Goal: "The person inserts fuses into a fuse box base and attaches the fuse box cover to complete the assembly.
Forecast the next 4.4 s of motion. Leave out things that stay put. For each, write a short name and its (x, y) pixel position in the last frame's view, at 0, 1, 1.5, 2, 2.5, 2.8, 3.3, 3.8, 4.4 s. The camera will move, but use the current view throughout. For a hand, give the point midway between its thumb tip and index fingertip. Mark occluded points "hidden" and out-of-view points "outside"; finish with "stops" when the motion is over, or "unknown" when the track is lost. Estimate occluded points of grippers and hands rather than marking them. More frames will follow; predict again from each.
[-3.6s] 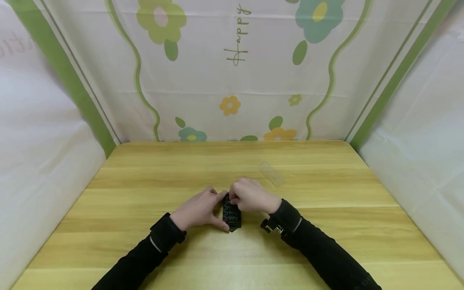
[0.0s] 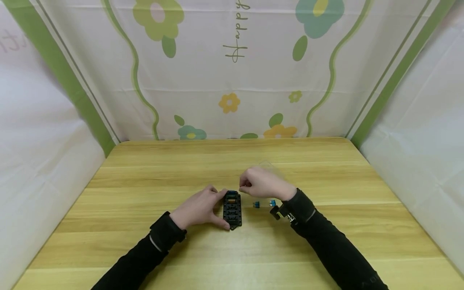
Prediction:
right hand: (240, 193) (254, 183) (250, 185) (253, 184) (258, 186) (258, 190) (259, 189) stops

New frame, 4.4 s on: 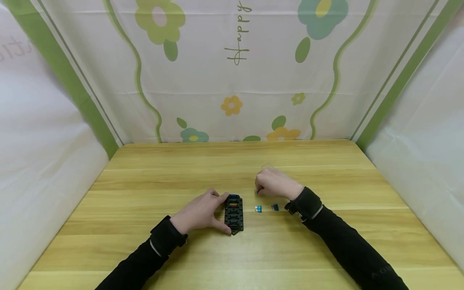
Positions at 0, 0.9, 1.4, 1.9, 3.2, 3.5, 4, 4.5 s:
blue blade fuse: (257, 192) (258, 192) (257, 191) hidden hidden (255, 184) stops
right hand: (263, 191) (262, 194) (263, 188) (263, 187) (261, 184) (255, 183) stops

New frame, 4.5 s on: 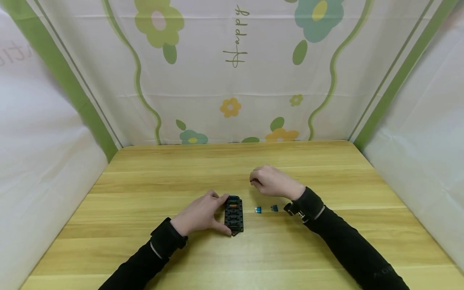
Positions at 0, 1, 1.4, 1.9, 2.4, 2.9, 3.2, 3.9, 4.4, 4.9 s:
blue blade fuse: (252, 184) (246, 189) (245, 192) (239, 201) (234, 206) (233, 209) (234, 209) (232, 210) (231, 211) hidden
right hand: (251, 185) (246, 191) (244, 193) (238, 204) (234, 209) (233, 212) (232, 210) (231, 215) (230, 216) (234, 216)

